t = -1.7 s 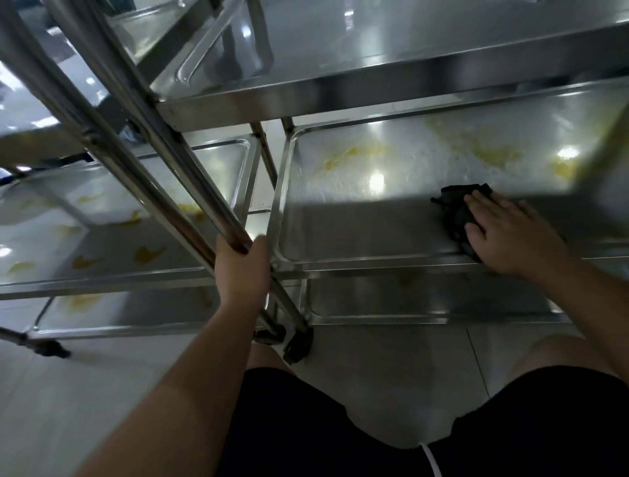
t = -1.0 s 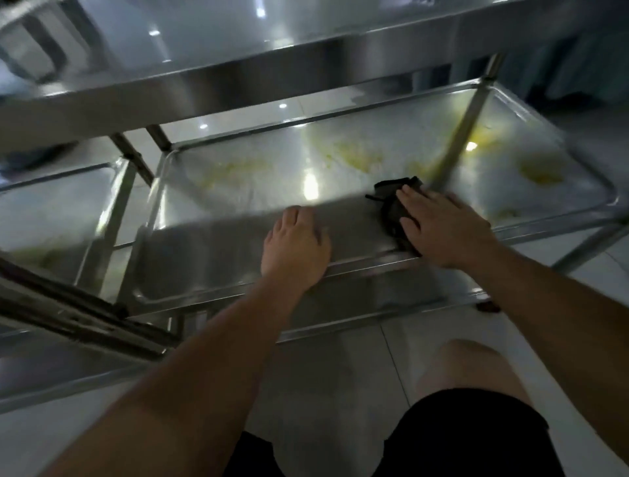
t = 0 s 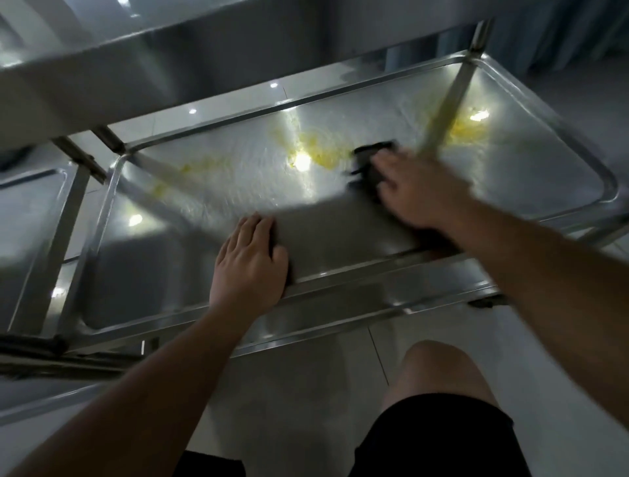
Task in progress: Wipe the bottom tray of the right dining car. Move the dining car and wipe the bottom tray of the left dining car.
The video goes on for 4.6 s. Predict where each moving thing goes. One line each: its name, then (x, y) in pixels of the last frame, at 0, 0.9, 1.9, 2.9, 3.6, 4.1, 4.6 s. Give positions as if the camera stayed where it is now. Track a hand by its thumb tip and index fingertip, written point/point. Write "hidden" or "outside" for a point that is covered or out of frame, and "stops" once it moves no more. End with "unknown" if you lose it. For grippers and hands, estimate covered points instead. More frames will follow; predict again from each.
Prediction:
black cleaning cloth: (377, 171) (431, 148) (558, 182) (319, 264) (247, 357) hidden hidden
left hand: (276, 243)/(267, 214) (278, 240)/(267, 214) (279, 241)/(268, 215) (280, 238)/(265, 210) (39, 435)/(87, 370) unknown
right hand: (380, 183)/(378, 155) (436, 156)/(433, 132) (564, 188)/(579, 197) (333, 315)/(322, 257) (287, 412)/(283, 356) unknown

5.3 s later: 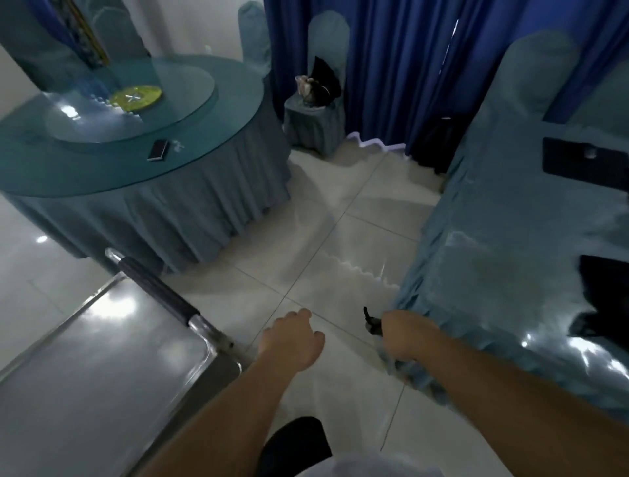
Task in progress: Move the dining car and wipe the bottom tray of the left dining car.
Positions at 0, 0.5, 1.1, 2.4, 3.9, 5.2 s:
black cleaning cloth: (376, 327) (315, 206) (212, 167) outside (17, 290) (172, 311)
left hand: (317, 329)/(308, 310) (269, 212)/(263, 208) (175, 179)/(167, 186) outside (56, 253)/(64, 253) (159, 298)/(168, 300)
right hand: (394, 337)/(390, 335) (325, 207)/(325, 207) (220, 164)/(220, 168) outside (3, 292)/(13, 295) (168, 302)/(180, 306)

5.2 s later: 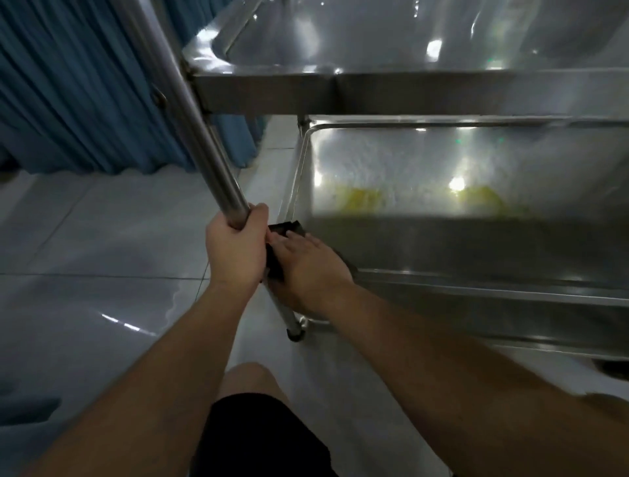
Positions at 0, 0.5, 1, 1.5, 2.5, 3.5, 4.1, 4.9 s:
black cleaning cloth: (282, 243) (519, 235) (305, 215) (541, 189) (311, 176) (494, 233) (504, 234) outside
left hand: (262, 208)/(262, 225) (260, 214)/(262, 228) (260, 215)/(256, 229) (261, 213)/(265, 226) (259, 216)/(253, 236) (263, 224)/(258, 227) (458, 255)/(455, 242) (475, 247)/(444, 221)
right hand: (269, 272)/(266, 233) (503, 236)/(519, 225) (297, 223)/(294, 201) (516, 201)/(542, 196) (300, 187)/(302, 168) (497, 245)/(491, 218) (501, 244)/(491, 217) outside

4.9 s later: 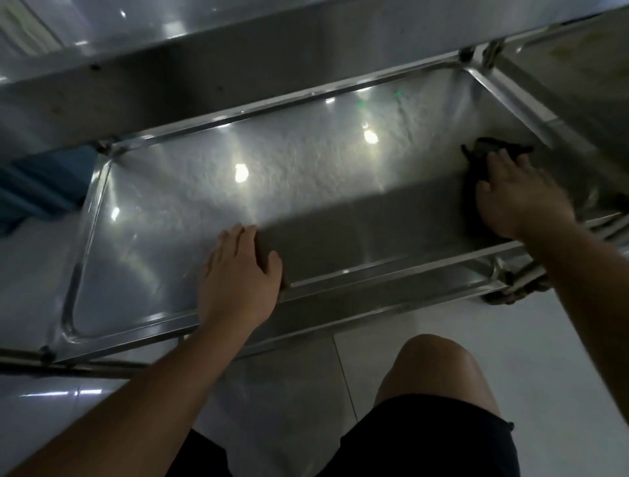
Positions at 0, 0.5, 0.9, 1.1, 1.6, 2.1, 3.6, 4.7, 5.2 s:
black cleaning cloth: (491, 175) (329, 166) (460, 130) (319, 167) (496, 116) (416, 203) (529, 188) (333, 249) (307, 310)
left hand: (271, 251)/(250, 227) (264, 255)/(242, 227) (266, 255)/(241, 228) (266, 255)/(241, 231) (265, 253)/(244, 228) (266, 257)/(245, 233) (267, 253)/(240, 226) (265, 257)/(239, 223) (266, 270)/(245, 240)
right hand: (477, 182)/(491, 158) (335, 173)/(328, 154) (452, 140)/(466, 133) (316, 182)/(312, 158) (474, 124)/(495, 125) (402, 213)/(413, 189) (511, 193)/(538, 197) (320, 271)/(341, 241) unknown

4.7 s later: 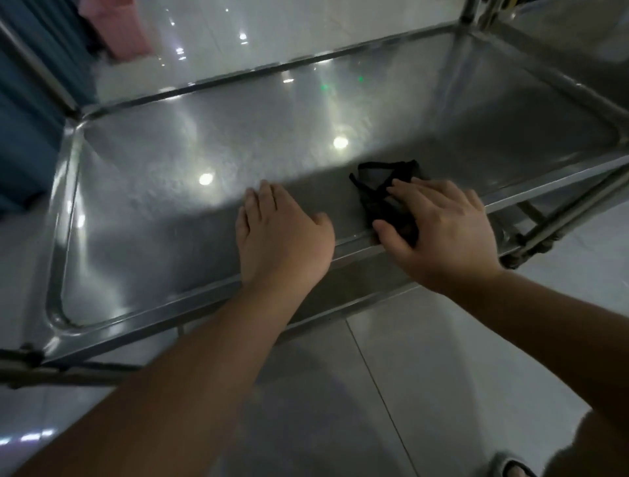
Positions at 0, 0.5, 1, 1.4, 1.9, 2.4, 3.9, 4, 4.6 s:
black cleaning cloth: (390, 195) (364, 267) (339, 339) (282, 327) (193, 330) (209, 323) (192, 296) (182, 308) (299, 309)
left hand: (307, 213)/(268, 179) (315, 223)/(281, 195) (290, 379)/(281, 327) (243, 399)/(235, 377) (208, 409)/(201, 383) (169, 363)/(159, 352) (165, 365)/(157, 377) (166, 366)/(159, 377) (164, 367)/(160, 368)

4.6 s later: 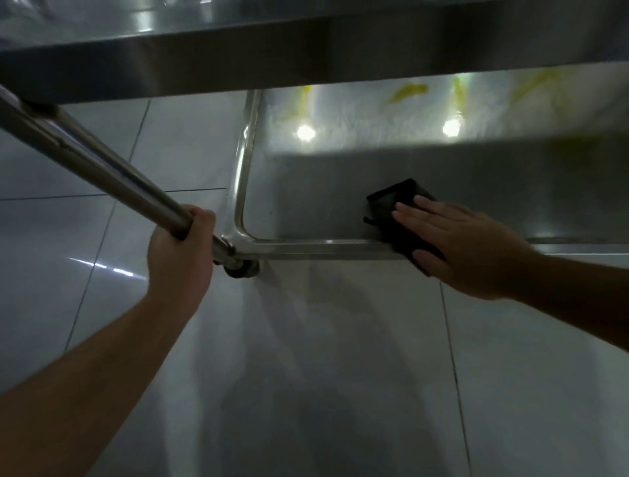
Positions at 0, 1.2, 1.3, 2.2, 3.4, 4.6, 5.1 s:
black cleaning cloth: (403, 214) outside outside (608, 131) outside outside (542, 225)
left hand: (210, 218)/(206, 220) (434, 215)/(407, 183) (433, 217)/(407, 183) (424, 216)/(404, 181) (434, 217)/(406, 184) (425, 221)/(403, 186) (427, 219)/(404, 184)
right hand: (413, 246)/(397, 207) outside outside (602, 150)/(593, 126) outside outside (550, 261)/(534, 231)

